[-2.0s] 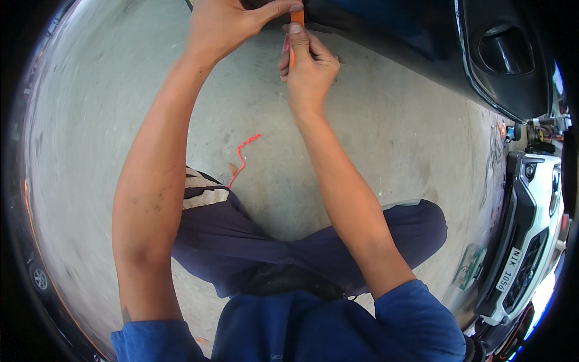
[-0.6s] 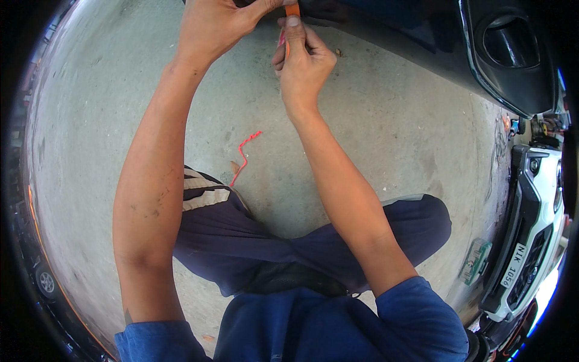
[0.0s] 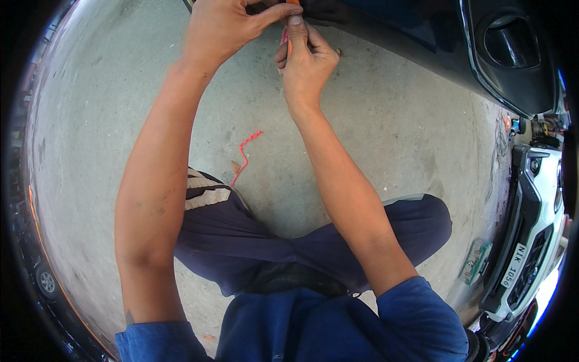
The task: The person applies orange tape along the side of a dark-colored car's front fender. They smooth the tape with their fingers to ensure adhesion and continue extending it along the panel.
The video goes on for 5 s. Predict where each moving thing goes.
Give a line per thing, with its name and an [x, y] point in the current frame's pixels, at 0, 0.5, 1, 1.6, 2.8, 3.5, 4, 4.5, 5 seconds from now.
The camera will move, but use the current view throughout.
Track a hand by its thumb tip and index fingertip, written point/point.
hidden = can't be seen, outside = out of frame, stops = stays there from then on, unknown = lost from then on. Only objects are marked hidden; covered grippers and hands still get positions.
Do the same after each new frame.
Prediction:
orange tape roll: [289, 42] [288, 43] [295, 42] [294, 41] hidden hidden hidden [307, 39] [311, 49]
left hand: [286, 7]/[270, 6] [291, 5]/[260, 2] [289, 4]/[258, 5] [291, 4]/[258, 6] [283, 14]/[282, 9] [268, 10]/[263, 7] [277, 17]/[269, 13] [301, 18]/[278, 19] [304, 14]/[283, 16]
right hand: [294, 18]/[278, 25] [299, 27]/[293, 21] [300, 24]/[295, 20] [301, 22]/[295, 20] [295, 26]/[292, 24] [301, 28]/[297, 27] [306, 19]/[300, 21] [314, 17]/[308, 18] [318, 17]/[308, 25]

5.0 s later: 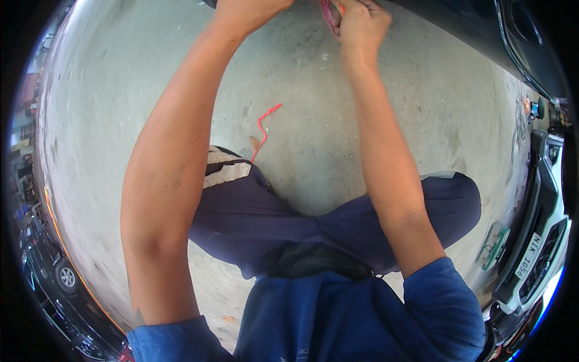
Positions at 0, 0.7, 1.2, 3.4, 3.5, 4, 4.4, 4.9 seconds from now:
orange tape roll: [330, 15] [334, 11] [331, 22] [326, 61] [326, 61] [306, 0] outside outside
right hand: outside outside outside [330, 34]/[321, 39] [327, 37]/[316, 40] [313, 12]/outside outside outside

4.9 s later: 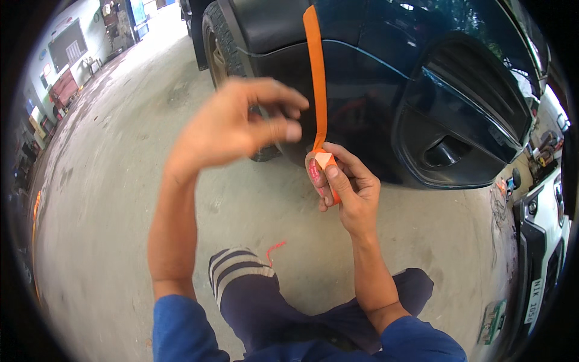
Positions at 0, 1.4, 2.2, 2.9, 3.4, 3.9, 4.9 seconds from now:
orange tape roll: [325, 177] [345, 120] [348, 127] [346, 129] [348, 129] [349, 128] [353, 131]
left hand: [294, 134]/[301, 108] [354, 133]/[327, 102] [347, 104]/[344, 87] [336, 99]/[340, 82] [338, 100]/[342, 84] [340, 101]/[342, 84] [345, 108]/[337, 87]
right hand: [332, 170]/[324, 150] [354, 36]/[353, 26] [339, 16]/[340, 9] [340, 14]/[341, 8] [338, 15]/[339, 8] [334, 12]/[334, 1] [373, 59]/[339, 41]

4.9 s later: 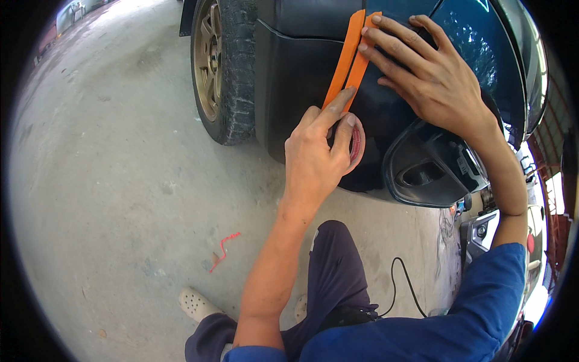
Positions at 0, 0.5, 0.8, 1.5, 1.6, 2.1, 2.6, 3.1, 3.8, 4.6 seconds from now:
orange tape roll: [348, 143] [346, 135] [343, 133] hidden hidden hidden [314, 159] [332, 152] [331, 154] hidden
left hand: [347, 119]/[342, 95] [343, 118]/[343, 91] [344, 115]/[346, 90] [340, 124]/[342, 102] [340, 125]/[341, 103] [342, 124]/[343, 104] [335, 150]/[335, 124] [333, 137]/[336, 123] [334, 138]/[337, 123] [327, 156]/[326, 138]
right hand: [386, 79]/[362, 52] [389, 89]/[367, 64] [383, 96]/[366, 65] [386, 94]/[368, 66] [382, 89]/[362, 62] [381, 103]/[361, 69] [376, 128]/[350, 84] [379, 129]/[358, 88] [370, 141]/[345, 102] [372, 146]/[352, 105]

